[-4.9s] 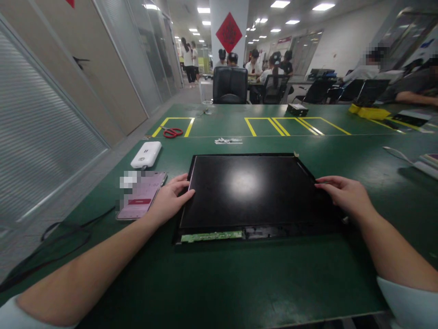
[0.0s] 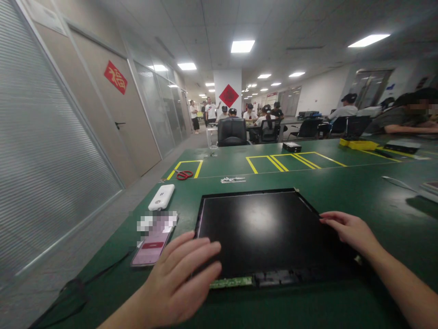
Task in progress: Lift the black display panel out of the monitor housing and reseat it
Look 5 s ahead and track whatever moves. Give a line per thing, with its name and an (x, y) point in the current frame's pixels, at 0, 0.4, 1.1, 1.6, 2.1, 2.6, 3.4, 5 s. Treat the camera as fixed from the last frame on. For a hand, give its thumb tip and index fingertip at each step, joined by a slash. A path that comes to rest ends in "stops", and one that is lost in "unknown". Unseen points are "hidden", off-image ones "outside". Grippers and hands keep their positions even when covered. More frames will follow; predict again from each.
black display panel: (260, 228) (260, 228) (260, 228) (256, 227) (246, 230) (246, 230) (246, 230) (253, 219)
left hand: (194, 281)/(206, 271) (199, 235)/(197, 221) (199, 230)/(195, 214) (198, 227)/(193, 216) (188, 225)/(186, 217) (192, 227)/(187, 214) (191, 226)/(194, 217) (192, 225)/(195, 211)
right hand: (324, 219)/(320, 218) (327, 218)/(321, 216) (322, 225)/(316, 220) (317, 220)/(312, 217) (316, 223)/(307, 218) (316, 223)/(306, 218) (317, 222)/(306, 217) (326, 209)/(312, 200)

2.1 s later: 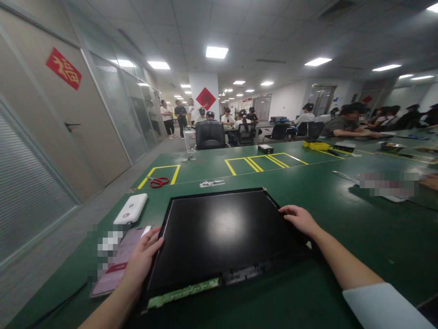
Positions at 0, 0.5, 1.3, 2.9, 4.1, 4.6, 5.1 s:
black display panel: (224, 232) (224, 232) (225, 233) (229, 221) hidden hidden (302, 192)
left hand: (163, 237)/(161, 228) (168, 239)/(162, 225) (166, 237)/(170, 227) (167, 236)/(171, 220) (171, 239)/(179, 232) stops
right hand: (285, 217)/(278, 213) (286, 217)/(278, 213) (286, 216)/(278, 212) (291, 204)/(281, 197) unknown

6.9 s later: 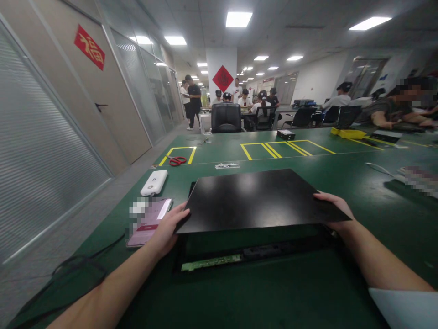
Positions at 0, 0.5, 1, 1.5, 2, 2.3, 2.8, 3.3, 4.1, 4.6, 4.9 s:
black display panel: (255, 198) (250, 201) (245, 208) (243, 207) (244, 208) (245, 208) (244, 209) (247, 211) stops
left hand: (194, 210)/(197, 203) (190, 219)/(186, 203) (189, 220)/(189, 199) (183, 217)/(184, 198) (185, 215)/(184, 200) (187, 214)/(184, 200) (186, 211)/(184, 199) (195, 217)/(192, 201) (197, 219)/(197, 207) stops

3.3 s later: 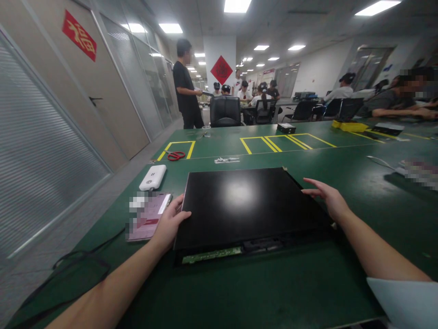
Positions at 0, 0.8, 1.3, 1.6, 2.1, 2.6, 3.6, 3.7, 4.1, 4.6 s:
left hand: (194, 211)/(191, 196) (196, 213)/(196, 201) stops
right hand: (314, 182)/(302, 180) (306, 186)/(302, 185) stops

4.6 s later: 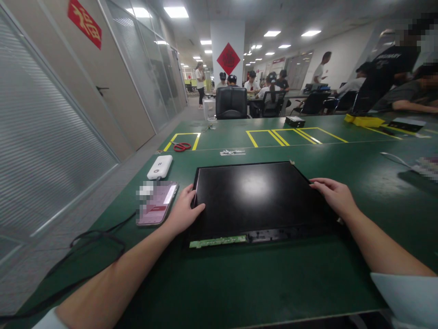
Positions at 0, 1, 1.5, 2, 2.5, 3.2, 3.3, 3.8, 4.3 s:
right hand: (313, 183)/(309, 183) (311, 185)/(308, 180) (312, 185)/(308, 184) (311, 185)/(307, 185) (312, 186)/(308, 186) (312, 186)/(307, 186) (313, 186)/(308, 186) (317, 185)/(310, 184) (323, 183)/(314, 181)

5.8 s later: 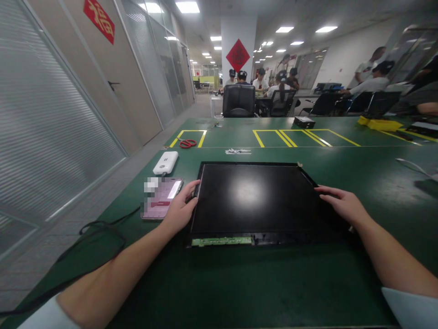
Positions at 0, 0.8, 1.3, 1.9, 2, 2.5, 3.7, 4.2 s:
left hand: (199, 198)/(200, 181) (199, 197)/(193, 183) (199, 199)/(190, 186) (205, 193)/(203, 184) (206, 195)/(207, 185) (205, 193)/(210, 183) stops

